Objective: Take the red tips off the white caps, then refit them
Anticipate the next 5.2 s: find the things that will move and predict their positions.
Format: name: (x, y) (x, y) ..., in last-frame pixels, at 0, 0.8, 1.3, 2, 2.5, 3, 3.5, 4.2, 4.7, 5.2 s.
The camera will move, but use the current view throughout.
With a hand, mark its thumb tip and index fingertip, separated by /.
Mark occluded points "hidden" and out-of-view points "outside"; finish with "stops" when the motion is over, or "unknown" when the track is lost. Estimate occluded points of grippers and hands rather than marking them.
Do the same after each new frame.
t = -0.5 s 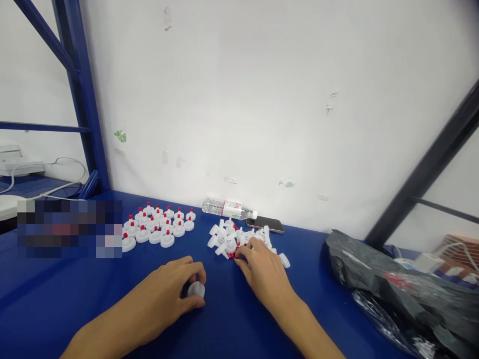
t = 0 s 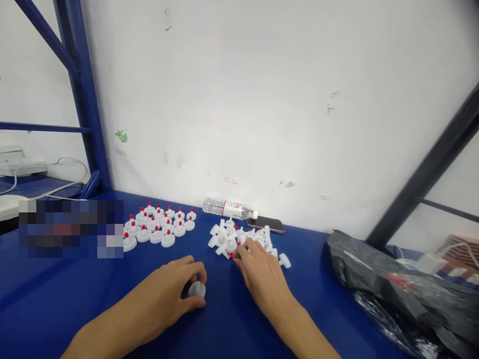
white nozzle cap: (197, 290) (200, 298) (199, 299) (200, 301) (147, 255) hidden hidden (139, 247) stops
white nozzle cap: (255, 267) (255, 267) (255, 267) (255, 267) (255, 267) (255, 267) (252, 268) (220, 282) (205, 273) (198, 278)
small red tip: hidden (202, 285) (200, 288) (201, 290) hidden hidden hidden (139, 238) stops
left hand: (200, 298)/(204, 292) (202, 309)/(198, 299) (205, 311)/(198, 300) (193, 287)/(199, 296) (145, 242)/(146, 250) unknown
right hand: (241, 257)/(236, 259) (201, 292)/(191, 287) (199, 296)/(189, 293) (213, 286)/(209, 254) (237, 252)/(227, 251) (254, 249)/(257, 253) (252, 257)/(252, 262) (227, 267)/(220, 266) (251, 252)/(255, 260) (258, 267)/(254, 263)

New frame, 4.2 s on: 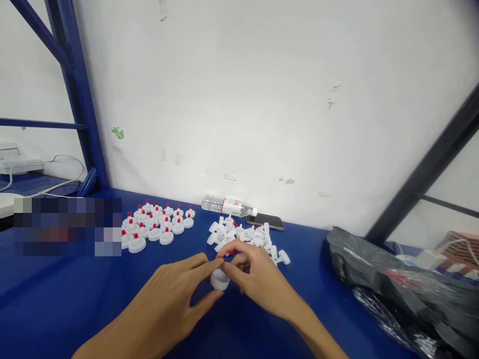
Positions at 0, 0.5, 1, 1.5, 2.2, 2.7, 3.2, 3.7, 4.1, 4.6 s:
white nozzle cap: (219, 279) (204, 271) (197, 275) (187, 278) (187, 278) (207, 293) (205, 296) (205, 296) (190, 278) (150, 249)
left hand: (217, 287)/(223, 280) (197, 280)/(206, 269) (191, 280)/(202, 269) (178, 283)/(189, 270) (180, 280)/(191, 270) (201, 287)/(214, 256) (180, 275)/(196, 250) (204, 272)/(214, 259) (191, 264)/(196, 272) (157, 232)/(159, 230)
right hand: (226, 265)/(219, 263) (251, 250)/(254, 258) (257, 264)/(254, 260) (262, 258)/(260, 264) (253, 260)/(252, 264) (220, 277)/(215, 283) (205, 288)/(193, 290) (215, 297)/(207, 251) (251, 259)/(230, 238) (260, 243)/(251, 244)

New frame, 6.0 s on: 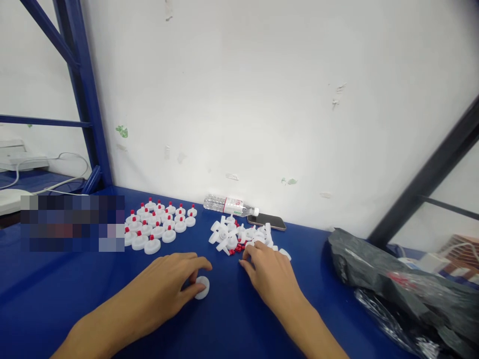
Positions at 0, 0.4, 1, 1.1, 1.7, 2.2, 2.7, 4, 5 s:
white nozzle cap: (201, 287) (199, 286) (209, 292) (210, 293) (212, 297) (211, 295) (210, 292) (165, 251) hidden
small red tip: hidden (231, 253) (211, 278) (210, 277) hidden hidden hidden (163, 242) hidden
left hand: (199, 281)/(209, 277) (197, 283)/(201, 275) (203, 299)/(202, 297) (203, 300)/(197, 301) (206, 299)/(195, 302) (202, 297)/(192, 300) (202, 275)/(211, 276) (173, 233)/(179, 229) (193, 250)/(196, 255)
right hand: (246, 261)/(246, 262) (238, 256)/(232, 261) (213, 278)/(207, 280) (212, 278)/(206, 282) (208, 287)/(201, 292) (210, 281)/(196, 285) (204, 281)/(212, 270) (262, 237)/(261, 239) (266, 258)/(269, 260)

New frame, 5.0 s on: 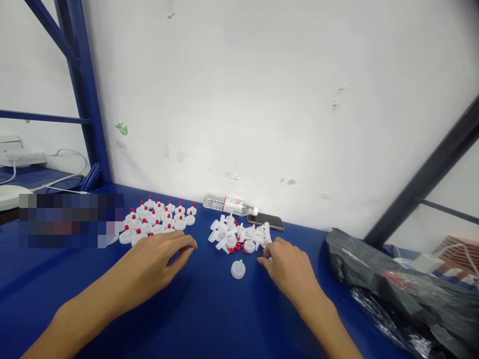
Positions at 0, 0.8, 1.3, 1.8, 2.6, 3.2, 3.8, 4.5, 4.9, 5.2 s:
white nozzle cap: (238, 269) (238, 269) (238, 269) (235, 274) (220, 288) (133, 265) (118, 258) (99, 250) stops
white nozzle cap: hidden hidden hidden hidden hidden hidden (250, 246) (217, 288) (211, 291) (211, 290)
small red tip: hidden (243, 247) (238, 256) (232, 264) (222, 278) hidden hidden hidden hidden hidden
left hand: (194, 248)/(196, 253) (193, 250)/(196, 258) (192, 251)/(196, 257) (191, 253)/(196, 259) (218, 282)/(224, 285) (134, 251)/(133, 262) unknown
right hand: (265, 257)/(269, 259) (246, 249)/(243, 252) (241, 257)/(235, 260) (238, 264)/(235, 269) (230, 287)/(226, 262) (240, 258)/(236, 258) (251, 251)/(244, 241) (237, 251)/(233, 255) (264, 260)/(266, 270) (273, 241)/(273, 253)

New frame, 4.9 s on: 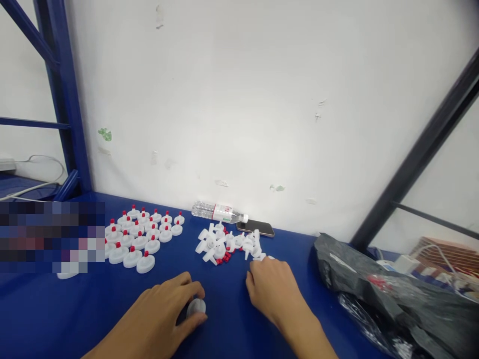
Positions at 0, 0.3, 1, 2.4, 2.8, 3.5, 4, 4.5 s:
white nozzle cap: (196, 309) (196, 308) (196, 307) (195, 310) (195, 316) (94, 272) stops
white nozzle cap: hidden hidden hidden hidden hidden hidden (196, 270) (194, 310)
left hand: (197, 310)/(203, 308) (197, 308)/(203, 308) (199, 307)/(202, 310) (186, 302)/(189, 298) (196, 302)/(202, 309) (88, 255)/(99, 258) (139, 252)/(139, 251) (187, 314)/(195, 314)
right hand: (253, 271)/(255, 281) (262, 251)/(262, 263) (263, 278)/(258, 281) (194, 299)/(186, 302) (211, 296)/(198, 292) (228, 263)/(223, 253) (212, 278)/(203, 267) (223, 266)/(216, 263)

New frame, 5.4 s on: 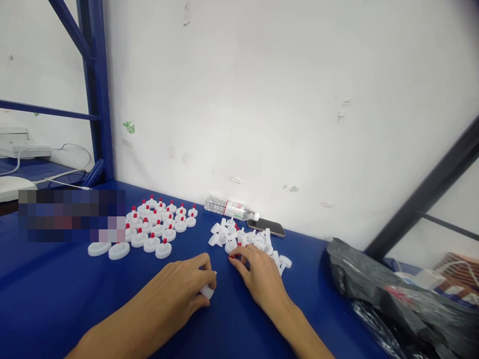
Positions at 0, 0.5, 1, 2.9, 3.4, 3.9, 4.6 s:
white nozzle cap: (207, 290) (213, 284) (212, 288) hidden (136, 253) stops
white nozzle cap: (231, 245) (231, 245) (231, 245) (231, 245) (231, 245) (211, 276) (208, 287)
small red tip: (231, 257) (224, 265) (217, 275) hidden hidden (135, 243) (135, 243)
small red tip: hidden hidden hidden (232, 257) hidden hidden (216, 273)
left hand: (200, 294)/(211, 298) (208, 288)/(209, 296) (204, 288)/(206, 290) unknown
right hand: (234, 258)/(230, 259) (231, 258)/(229, 262) (221, 271)/(219, 279) (238, 252)/(232, 237) (229, 257)/(216, 253) (234, 261)/(230, 263) (216, 275)/(215, 273)

